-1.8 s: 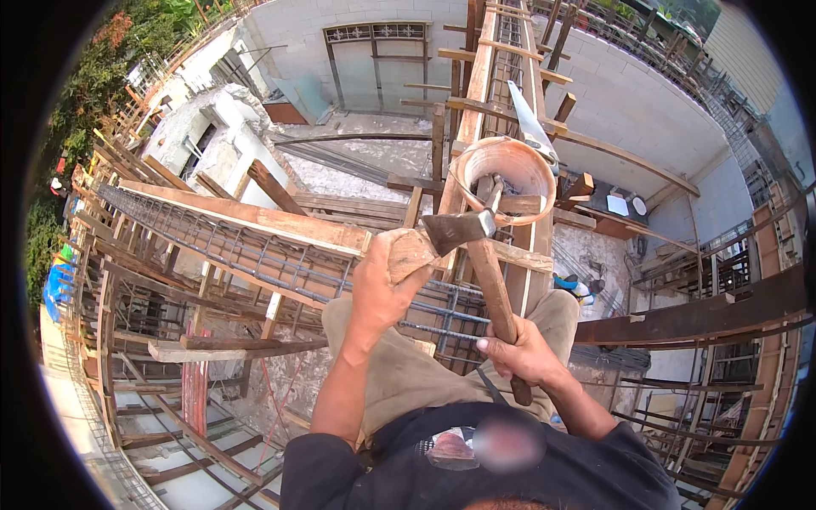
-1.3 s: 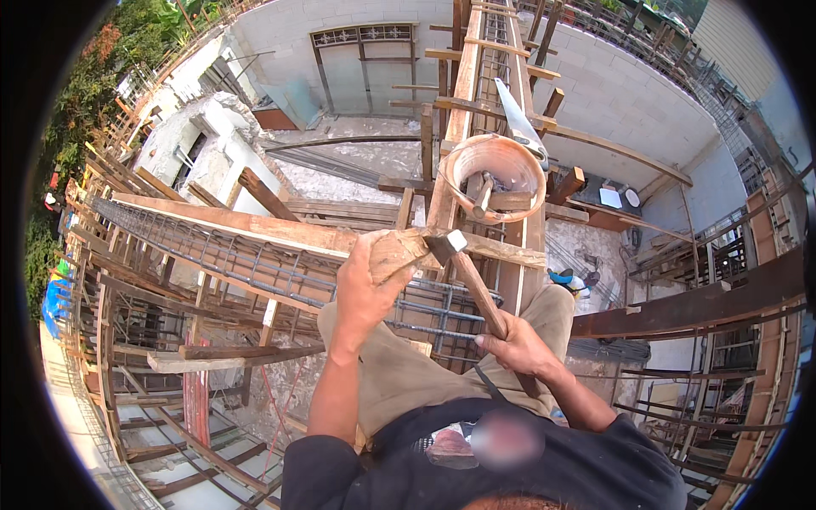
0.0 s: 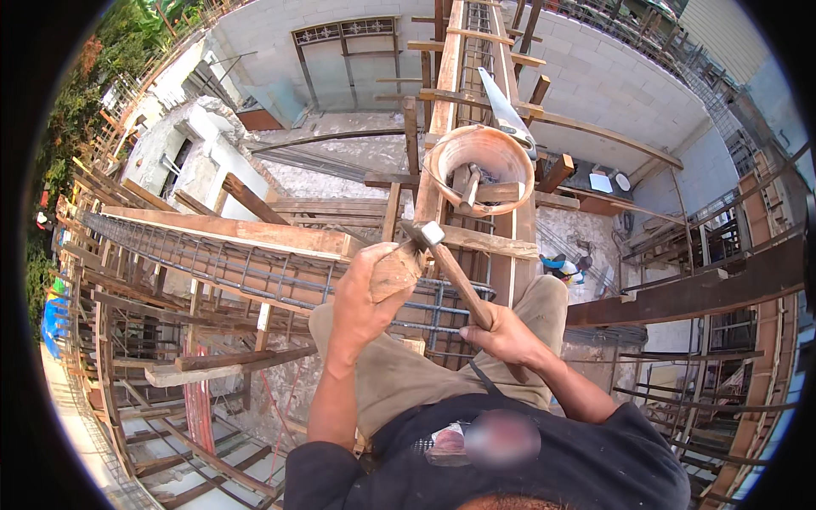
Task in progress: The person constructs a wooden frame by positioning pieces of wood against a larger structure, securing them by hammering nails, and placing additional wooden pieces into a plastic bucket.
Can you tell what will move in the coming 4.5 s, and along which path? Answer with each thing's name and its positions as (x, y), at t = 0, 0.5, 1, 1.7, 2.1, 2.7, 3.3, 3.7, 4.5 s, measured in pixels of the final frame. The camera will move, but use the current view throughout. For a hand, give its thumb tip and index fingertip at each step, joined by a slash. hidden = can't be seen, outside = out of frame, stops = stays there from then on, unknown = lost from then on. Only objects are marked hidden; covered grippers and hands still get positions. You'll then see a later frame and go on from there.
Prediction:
hatchet with wooden handle: (462, 283) (466, 277) (482, 274) (503, 338) (536, 323) (466, 276) (517, 219) (506, 173) (533, 280)
tapered wooden wedge: (395, 270) (400, 270) (398, 262) (392, 261) (397, 258) (387, 261) (372, 254) (350, 250) (384, 214)
left hand: (408, 283)/(388, 245) (413, 281)/(394, 243) (405, 290)/(382, 252) (401, 283)/(375, 244) (401, 281)/(378, 244) (393, 281)/(368, 244) (375, 279)/(337, 246) (331, 244)/(305, 241) (400, 222)/(373, 204)
right hand: (476, 327)/(479, 318) (461, 324)/(475, 321) (473, 329)/(484, 326) (464, 342)/(474, 330) (469, 330)/(477, 326) (461, 310)/(472, 311) (498, 258)/(505, 259) (522, 214)/(527, 191) (537, 310)/(538, 291)

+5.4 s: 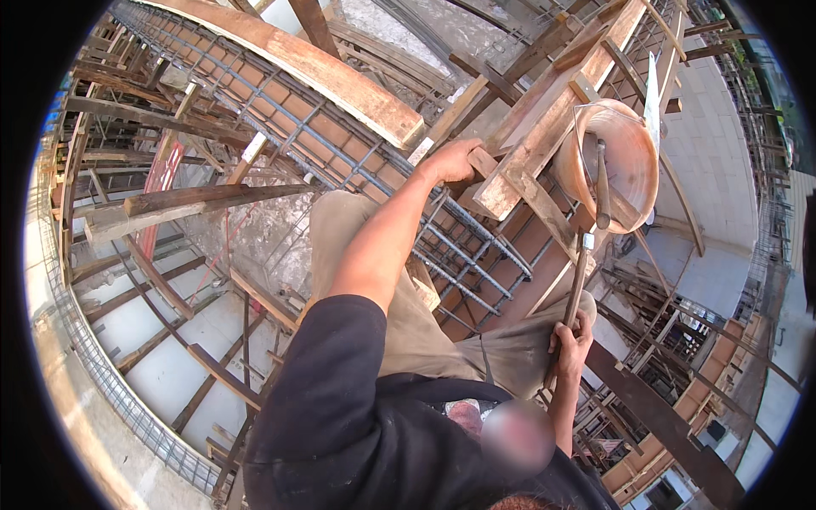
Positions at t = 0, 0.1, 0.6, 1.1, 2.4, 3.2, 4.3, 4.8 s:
hatchet with wooden handle: (575, 291) (577, 293) (580, 295) (578, 293) (529, 258) (520, 290) (526, 307) (523, 308)
tapered wooden wedge: (482, 163) (488, 169) (492, 179) (485, 185) hidden hidden hidden hidden
left hand: (473, 175)/(483, 151) (472, 178)/(487, 154) (486, 187)/(504, 172) (482, 197)/(500, 183) (471, 208)/(491, 184) (451, 184)/(470, 158) (603, 161)/(598, 158) (593, 154)/(587, 152)
right hand: (560, 325)/(566, 310) (560, 326)/(566, 310) (564, 325)/(569, 312) (562, 323)/(568, 310) (528, 299)/(544, 284) (519, 321)/(522, 302) (519, 342)/(514, 318) (517, 341)/(508, 316)

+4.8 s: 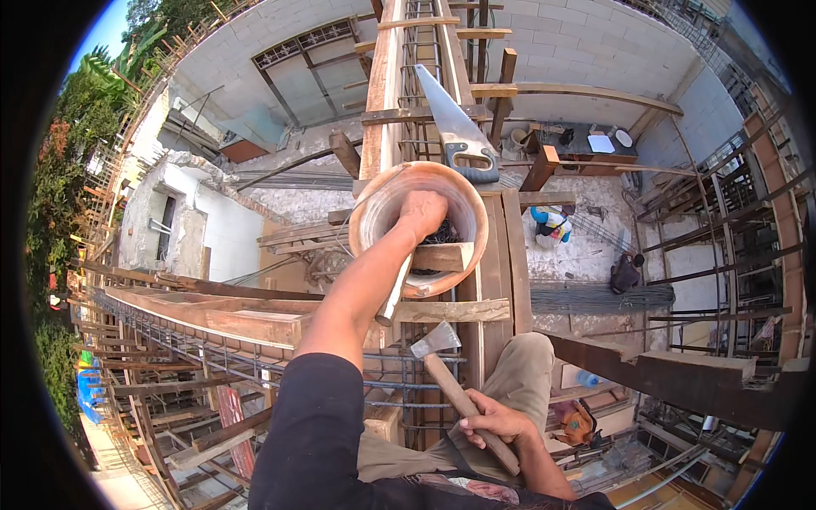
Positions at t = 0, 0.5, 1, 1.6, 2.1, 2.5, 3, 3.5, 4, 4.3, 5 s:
hatchet with wooden handle: (455, 393) (457, 389) (457, 387) (457, 388) (457, 392) (457, 390) (459, 390) (459, 391) (506, 387) (528, 368) (521, 366)
claw hammer with wooden handle: (396, 286) (396, 286) (396, 286) (398, 266) (439, 158) stops
short rectangular wood block: (441, 256) (441, 256) (441, 256) (441, 256) (441, 256) (434, 219) (409, 199) stops
left hand: (435, 209)/(434, 212) (436, 201)/(436, 201) (413, 195)/(413, 186) (426, 237)/(406, 204) (421, 218)/(421, 210) (432, 247)/(425, 215) (430, 252)/(427, 246) (441, 250)/(438, 251) (447, 243)/(443, 246) (441, 235)/(439, 233) (452, 234)/(454, 235)
right hand: (461, 424)/(453, 405) (460, 421)/(452, 402) (461, 416)/(455, 399) (460, 416)/(454, 398) (460, 417)/(454, 401) (460, 416)/(456, 401) (461, 416)/(455, 399) (459, 418)/(456, 399) (497, 425)/(496, 392) (519, 402)/(524, 368) (507, 399)/(513, 370)

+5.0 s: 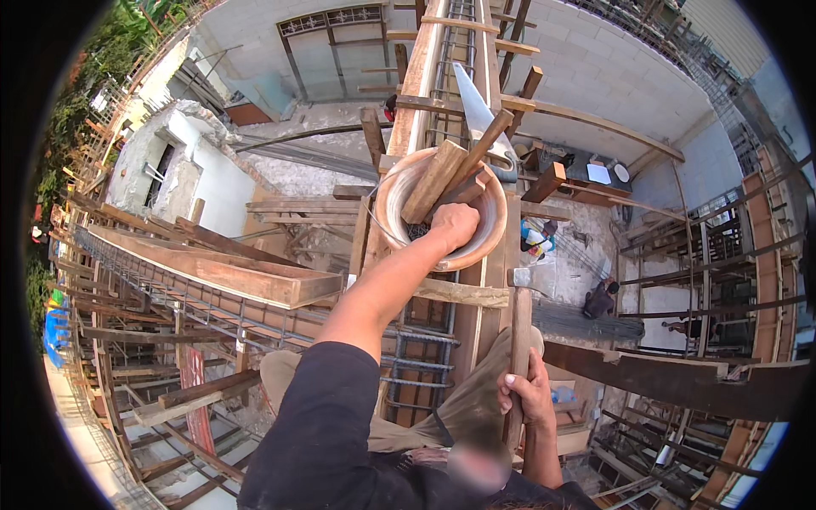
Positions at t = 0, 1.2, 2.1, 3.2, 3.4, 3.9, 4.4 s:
hatchet with wooden handle: (522, 347) (432, 214) (438, 244) stops
claw hammer with wooden handle: (482, 145) (482, 145) (526, 171) (424, 362) (419, 358) (408, 345) (393, 338)
small metal nail: hidden (341, 284) (336, 346) (364, 294) (366, 293) (366, 295) hidden
left hand: (464, 223)/(464, 225) (341, 288)/(346, 279) (342, 345)/(342, 340) (369, 295)/(367, 283) (370, 295)/(368, 283) (371, 297)/(368, 284) (373, 300)/(371, 292)
right hand: (506, 377)/(510, 352) (466, 208)/(468, 192) (571, 167)/(575, 162) (436, 409)/(446, 388) (430, 403)/(440, 383) (424, 395)/(432, 373) (415, 379)/(429, 371)

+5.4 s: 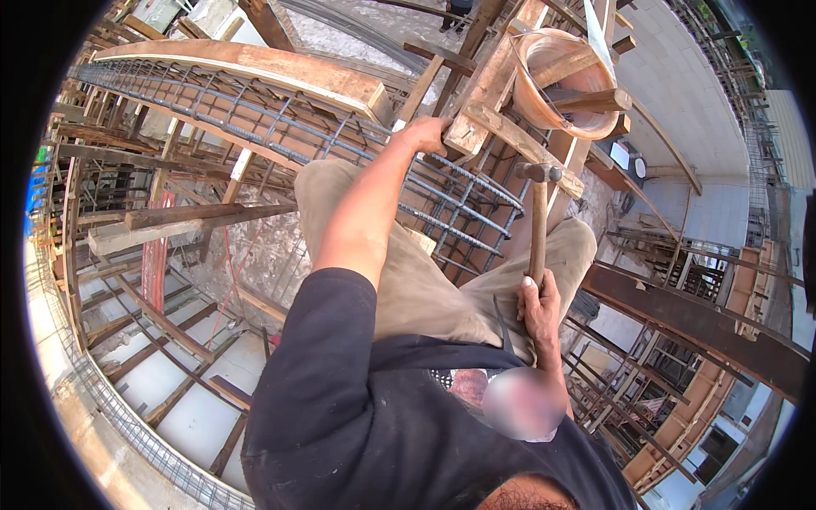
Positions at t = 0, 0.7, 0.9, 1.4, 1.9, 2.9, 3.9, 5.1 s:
tapered wooden wedge: hidden (449, 137) (455, 142) (457, 150) (460, 152) hidden hidden hidden
claw hammer with wooden handle: (539, 232) (531, 221) (519, 204) (454, 116) (450, 121) (543, 232) (535, 232) (530, 227)
left hand: (443, 156)/(453, 126) (438, 154)/(453, 135) (441, 153)/(458, 138) (442, 149)/(448, 147) (442, 149)/(446, 146) (442, 159)/(452, 136) (446, 160)/(457, 134) (450, 157)/(461, 132)
right hand: (526, 278)/(525, 279) (527, 268)/(528, 275) (522, 263)/(523, 254) (507, 155)/(493, 120) (507, 153)/(492, 124) (538, 285)/(538, 287) (535, 281)/(535, 277) (536, 277)/(535, 270)

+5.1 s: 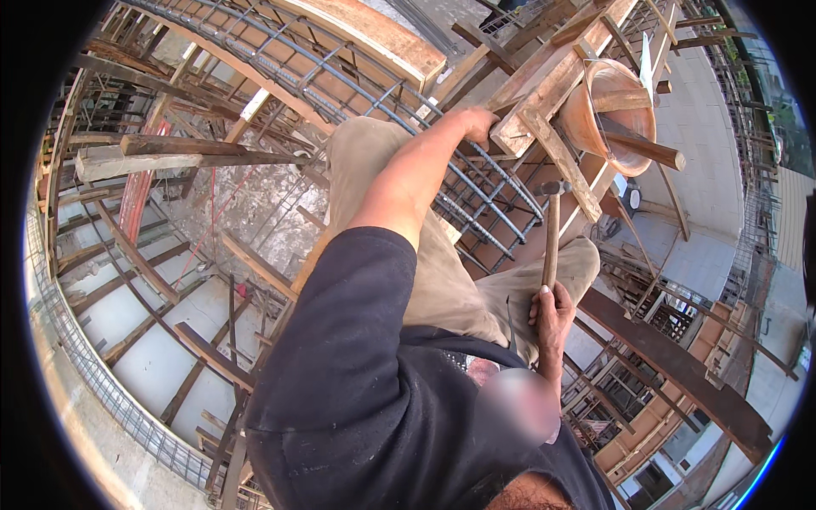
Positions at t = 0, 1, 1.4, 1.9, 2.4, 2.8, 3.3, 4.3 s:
hatchet with wooden handle: (637, 144) (637, 144) (637, 144) (639, 155) (690, 231) (605, 251) (607, 262) (604, 226)
tapered wooden wedge: hidden (478, 75) (456, 58) (434, 121) (530, 91) (497, 74) (466, 2) (595, 91)
claw hammer with wooden handle: (552, 240) (566, 137) (597, 163) stops
left hand: (483, 150)/(499, 129) (479, 90)/(479, 63) (433, 71)/(418, 27) (387, 136)/(370, 71) (502, 110)/(468, 25) (487, 99)/(451, 17) (460, 11)/outside (602, 116)/(591, 61)
right hand: (544, 288)/(542, 280) (557, 184)/(571, 170) (639, 177)/(623, 157) (651, 155)/(638, 138) (658, 305)/(683, 225) (559, 293)/(580, 257) (562, 291)/(576, 266) (562, 279)/(580, 252)

